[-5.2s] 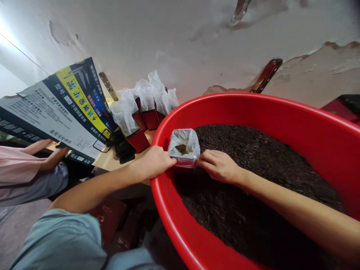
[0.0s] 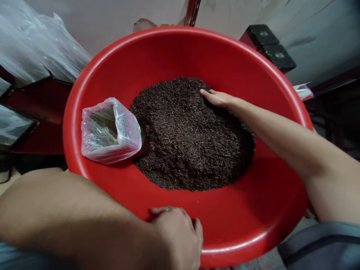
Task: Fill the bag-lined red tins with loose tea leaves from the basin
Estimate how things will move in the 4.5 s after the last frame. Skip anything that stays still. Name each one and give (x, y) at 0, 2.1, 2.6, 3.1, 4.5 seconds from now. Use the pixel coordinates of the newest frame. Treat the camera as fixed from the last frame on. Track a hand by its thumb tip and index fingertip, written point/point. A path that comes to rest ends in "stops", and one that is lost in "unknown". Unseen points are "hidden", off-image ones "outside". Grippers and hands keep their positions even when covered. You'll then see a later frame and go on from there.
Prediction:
red tin lined with a plastic bag: (111, 133) (111, 133) (116, 139) hidden (137, 131)
right hand: (200, 88)/(209, 91) (178, 134)/(177, 111) (179, 148)/(173, 116) (185, 144)/(173, 119) (185, 130)/(175, 115)

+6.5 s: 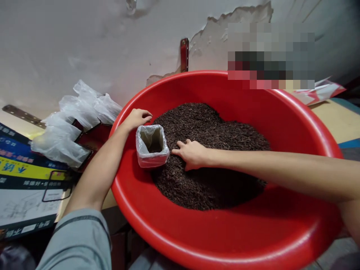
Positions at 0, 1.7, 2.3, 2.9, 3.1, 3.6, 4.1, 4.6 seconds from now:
right hand: (185, 170)/(172, 153) (146, 140)/(136, 123) (135, 135)/(134, 131) (233, 181)/(194, 152) (231, 178)/(195, 153) (219, 160)/(196, 153) (202, 147)/(188, 146) (177, 142)/(167, 129)

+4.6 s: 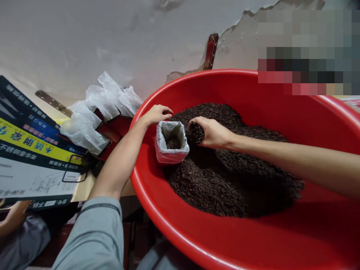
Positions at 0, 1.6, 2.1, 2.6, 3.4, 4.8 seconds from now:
right hand: (196, 141)/(186, 126) (212, 159)/(202, 133) (211, 160)/(201, 135) (215, 161)/(202, 129) (199, 161)/(180, 146) (171, 132)/(151, 122)

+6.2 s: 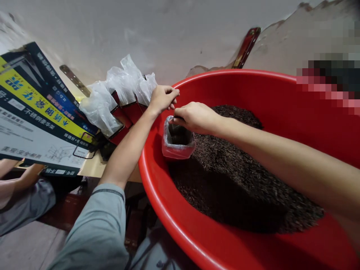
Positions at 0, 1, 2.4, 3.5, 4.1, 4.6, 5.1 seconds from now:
left hand: (178, 91)/(178, 97) (179, 91)/(179, 98) (196, 95)/(190, 103) (180, 94)/(178, 101) (197, 120)/(192, 124) unknown
right hand: (170, 120)/(176, 120) (170, 113)/(170, 113) (221, 175)/(206, 147) (182, 129)/(175, 112) (213, 156)/(206, 132) (214, 177)/(207, 152) (213, 176)/(206, 152)

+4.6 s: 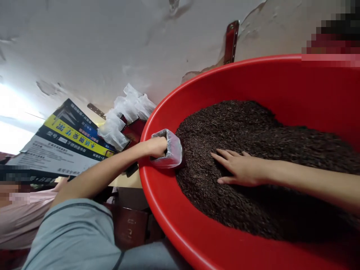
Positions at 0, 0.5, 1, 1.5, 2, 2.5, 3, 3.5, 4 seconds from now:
red tin lined with a plastic bag: (168, 150) (168, 150) (168, 150) (173, 150) (168, 136) (171, 136) (177, 146) (167, 149) (170, 148)
right hand: (216, 178)/(209, 154) (216, 178)/(208, 154) (217, 178)/(208, 155) (217, 178)/(208, 154) (215, 179)/(207, 153) (214, 178)/(207, 154) (203, 173)/(186, 142) (199, 165)/(190, 155) (209, 154)/(200, 149)

